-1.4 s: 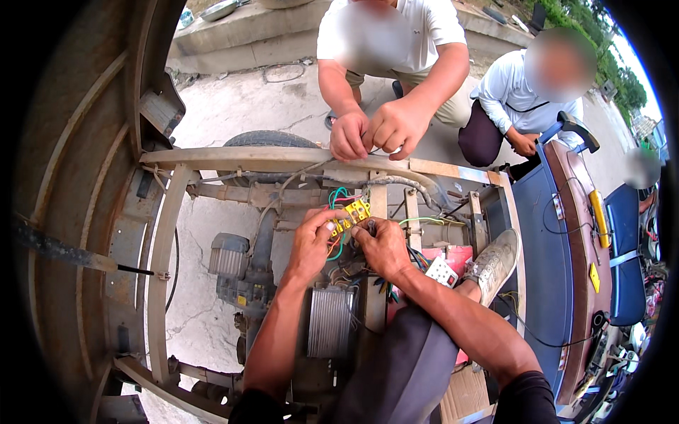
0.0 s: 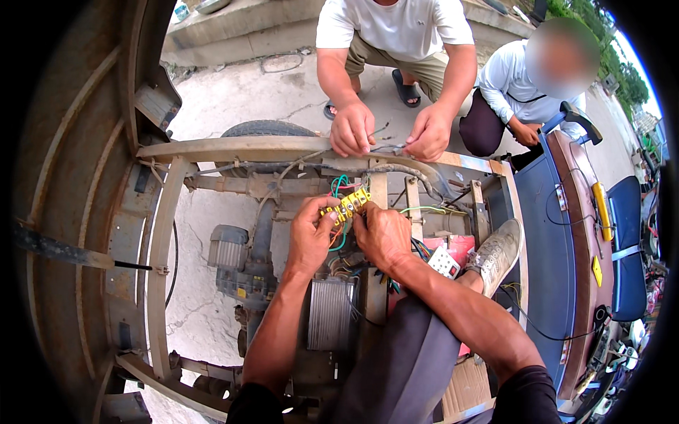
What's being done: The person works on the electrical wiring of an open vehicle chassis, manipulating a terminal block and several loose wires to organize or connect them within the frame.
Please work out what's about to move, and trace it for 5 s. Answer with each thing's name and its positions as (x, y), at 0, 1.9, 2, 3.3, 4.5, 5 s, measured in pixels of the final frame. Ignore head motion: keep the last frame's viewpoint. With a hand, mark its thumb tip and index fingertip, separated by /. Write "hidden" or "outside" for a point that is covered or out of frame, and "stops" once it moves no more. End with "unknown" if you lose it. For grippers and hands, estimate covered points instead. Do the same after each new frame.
left hand: (333, 214)/(336, 204) (346, 225)/(340, 226) stops

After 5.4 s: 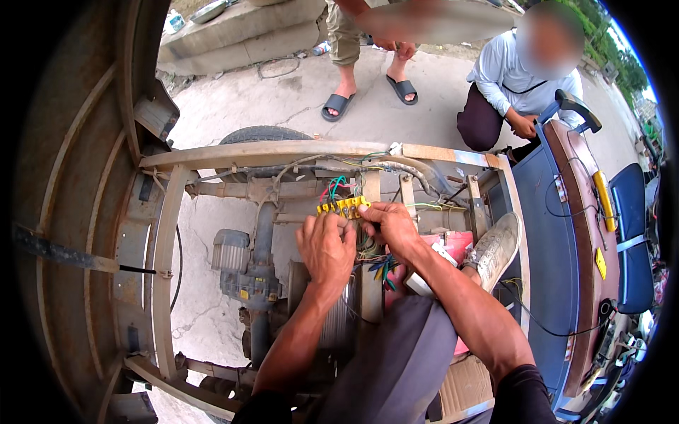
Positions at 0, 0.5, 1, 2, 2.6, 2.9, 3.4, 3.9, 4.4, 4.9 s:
left hand: (349, 226)/(343, 227) (350, 225)/(341, 208) (348, 225)/(337, 211) (348, 224)/(335, 213) (346, 226)/(338, 215) (348, 225)/(338, 214) (349, 226)/(339, 216) (346, 221)/(335, 217) (345, 223)/(338, 225) (344, 221)/(339, 223)

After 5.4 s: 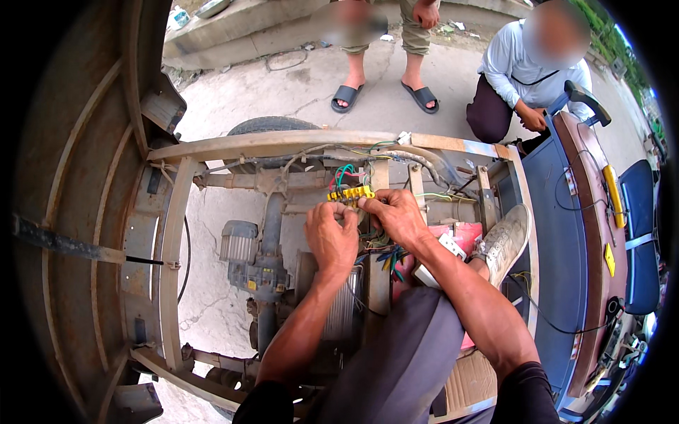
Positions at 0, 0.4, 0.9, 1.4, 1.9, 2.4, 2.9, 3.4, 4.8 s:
left hand: (348, 212)/(341, 213) (353, 218)/(349, 214) (342, 201)/(331, 192) (344, 203)/(332, 199) (343, 198)/(335, 199) (339, 196)/(332, 198) (343, 199)/(334, 201) (340, 198)/(335, 200) (363, 239)/(365, 232)
right hand: (364, 202)/(369, 216) (370, 200)/(376, 218) (377, 194)/(374, 209) (355, 221)/(363, 222) (365, 218)/(369, 218) (361, 214)/(364, 220) (365, 208)/(376, 213) (362, 204)/(371, 217) (367, 229)/(365, 227)

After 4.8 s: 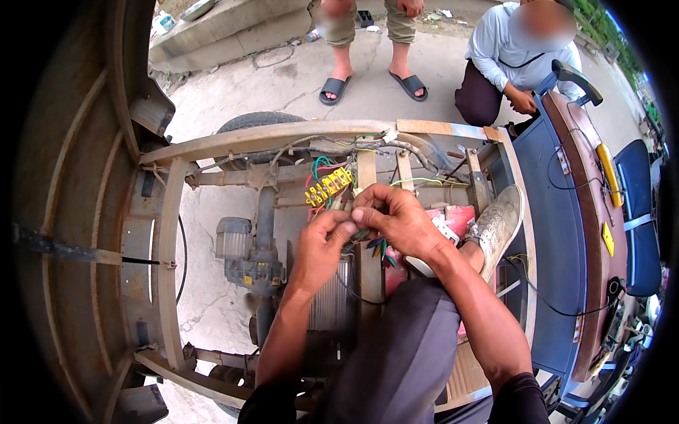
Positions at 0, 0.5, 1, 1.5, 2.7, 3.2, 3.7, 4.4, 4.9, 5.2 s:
blue wire with ring terminal: (346, 225) (328, 220) (299, 210) (300, 211) (300, 212) (298, 212) (296, 212) stops
white plug connector with thin wires: hidden (362, 196) (362, 196) (362, 196) (362, 196) (370, 193) (380, 191) (368, 196) stops
left hand: (354, 225)/(357, 218) (345, 227)/(340, 217) (323, 217)/(312, 201) (326, 216)/(318, 208) (317, 212)/(311, 212) (319, 213)/(312, 215) (316, 213)/(309, 214) (313, 212)/(307, 209) stops
right hand: (357, 215)/(356, 213) (370, 208)/(363, 196) (393, 203)/(391, 192) (387, 221)/(390, 208) (380, 217)/(387, 232) (376, 204)/(382, 199) (383, 202)/(387, 201) (380, 216)/(392, 222) (382, 210)/(389, 212) (376, 215)/(388, 211)

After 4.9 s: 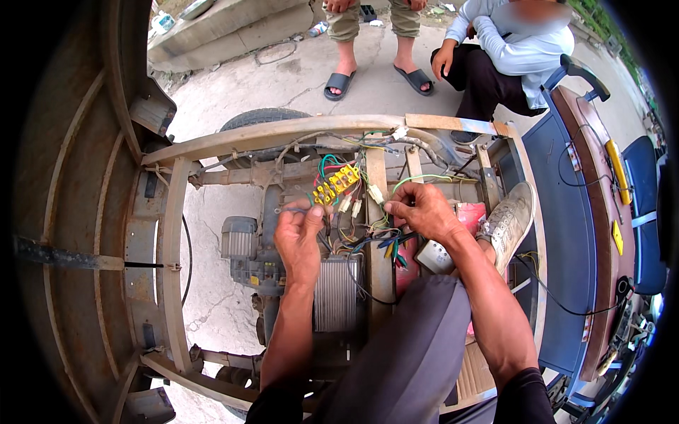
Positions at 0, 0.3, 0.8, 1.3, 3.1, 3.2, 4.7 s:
left hand: (316, 208)/(312, 203) (317, 208)/(312, 203) (315, 209)/(310, 204) (314, 209)/(309, 202) (305, 208)/(302, 203) (305, 208)/(302, 203) (328, 217)/(318, 205)
right hand: (390, 208)/(397, 210) (384, 213)/(396, 209) (395, 204)/(396, 206) (399, 196)/(397, 201) (411, 206)/(404, 193) (409, 209)/(402, 195) (417, 217)/(407, 193)

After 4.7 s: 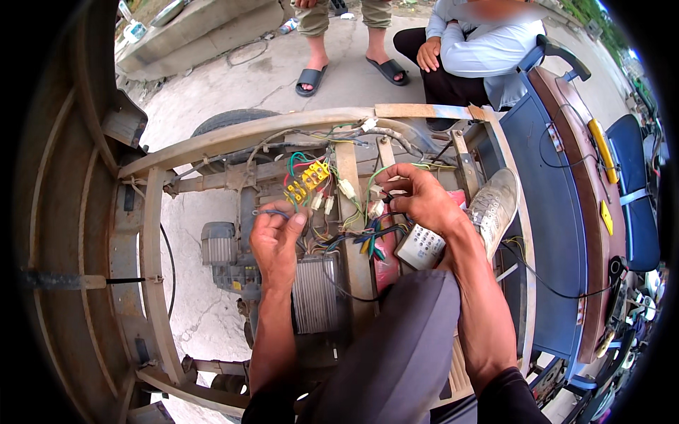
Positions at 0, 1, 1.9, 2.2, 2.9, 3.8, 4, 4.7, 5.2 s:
blue wire with ring terminal: (276, 213) (294, 209) (296, 209) (299, 207) (313, 200) (309, 193) (312, 196) (308, 190) (310, 188)
white tester box: (421, 248) (421, 244) (423, 233) (426, 231) (429, 242) (407, 224) stops
bunch of colored alligator clip leads: (393, 198) (394, 199) hidden hidden (399, 208) (361, 188) (356, 186) (359, 186) (363, 189)
left hand: (300, 216)/(289, 205) (318, 219)/(306, 203) (319, 220)/(306, 203) (322, 219)/(309, 202) (330, 215)/(311, 186) (342, 192)/(343, 181) (340, 193)/(344, 183) (320, 192)/(340, 180) (324, 191)/(339, 180)
right hand: (392, 210)/(380, 186) (408, 195)/(406, 175) (386, 212)/(380, 211) (388, 215)/(385, 211) (407, 214)/(407, 205) (365, 195)/(365, 194) (362, 194)/(360, 193) (364, 185)/(362, 190) (372, 181)/(365, 185)

